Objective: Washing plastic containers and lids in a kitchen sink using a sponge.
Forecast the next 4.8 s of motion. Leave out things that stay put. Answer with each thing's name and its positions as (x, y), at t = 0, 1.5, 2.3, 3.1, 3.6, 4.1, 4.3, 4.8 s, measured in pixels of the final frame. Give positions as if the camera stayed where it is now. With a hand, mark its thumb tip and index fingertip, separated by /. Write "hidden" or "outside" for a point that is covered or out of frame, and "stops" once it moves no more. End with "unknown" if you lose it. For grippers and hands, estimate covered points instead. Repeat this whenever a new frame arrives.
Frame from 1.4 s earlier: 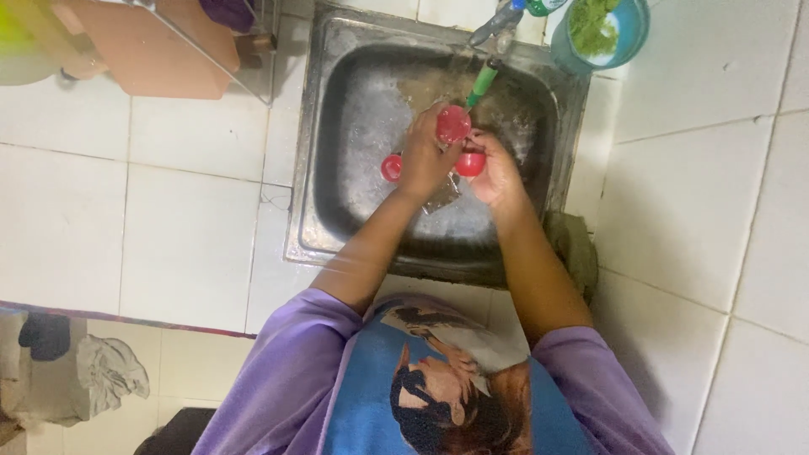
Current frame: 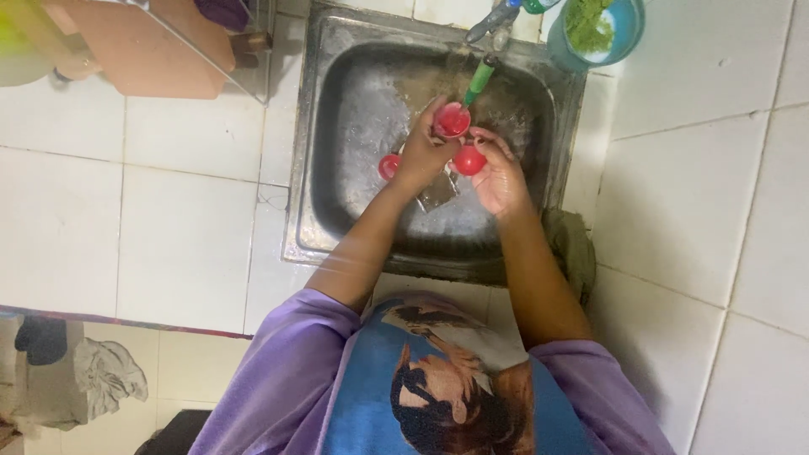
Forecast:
small red plastic cup: (451, 120) (465, 124) (511, 130) (506, 138) (502, 144) (498, 148) stops
small red plastic cup: (469, 159) (478, 155) (519, 164) (520, 170) stops
small red plastic cup: (391, 166) (443, 142) (445, 124) (449, 122) (445, 131) (453, 131) stops
left hand: (459, 140)/(443, 96) (447, 158)/(443, 118) (451, 142)/(442, 102) (438, 111)/(453, 119) (440, 113)/(448, 128) (452, 121)/(447, 135) (468, 131)/(457, 124) (470, 147)/(463, 108)
right hand: (481, 141)/(475, 131) (460, 141)/(481, 106) (502, 151)/(530, 122) (499, 156)/(523, 128) (498, 159)/(519, 132) (497, 161)/(516, 139) (498, 161)/(516, 139) (502, 157)/(516, 139)

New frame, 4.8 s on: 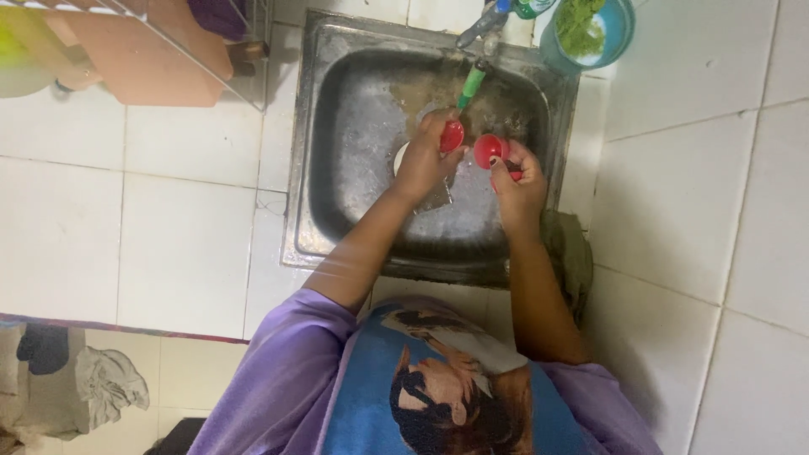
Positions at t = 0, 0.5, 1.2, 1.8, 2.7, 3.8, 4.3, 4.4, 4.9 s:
small red plastic cup: (489, 150) (455, 141) (423, 137) (435, 154) (450, 176) (463, 184) (457, 175) (458, 174) (447, 174)
small red plastic cup: (514, 174) (474, 178) (451, 159) (444, 136) (462, 175) (479, 150) (487, 160) (486, 165) (464, 171)
small red plastic cup: (450, 135) (449, 144) (416, 141) (426, 156) (440, 177) (449, 186) (442, 178) (441, 177) (431, 180)
faucet handle: (482, 27) (482, 27) (482, 27) (482, 27) outside (469, 20) stops
left hand: (463, 151)/(455, 112) (464, 159)/(462, 121) (434, 156)/(426, 121) (434, 127)/(435, 121) (452, 158)/(451, 151) (457, 168)/(462, 165) (446, 156)/(454, 156) (445, 155)/(453, 156) (429, 159)/(437, 160)
right hand: (496, 159)/(509, 142) (473, 149)/(473, 143) (451, 130)/(445, 130) (421, 129)/(422, 129) outside (469, 157)/(479, 127) (481, 155)/(496, 138) (484, 155)/(497, 141) (457, 175)/(463, 153)

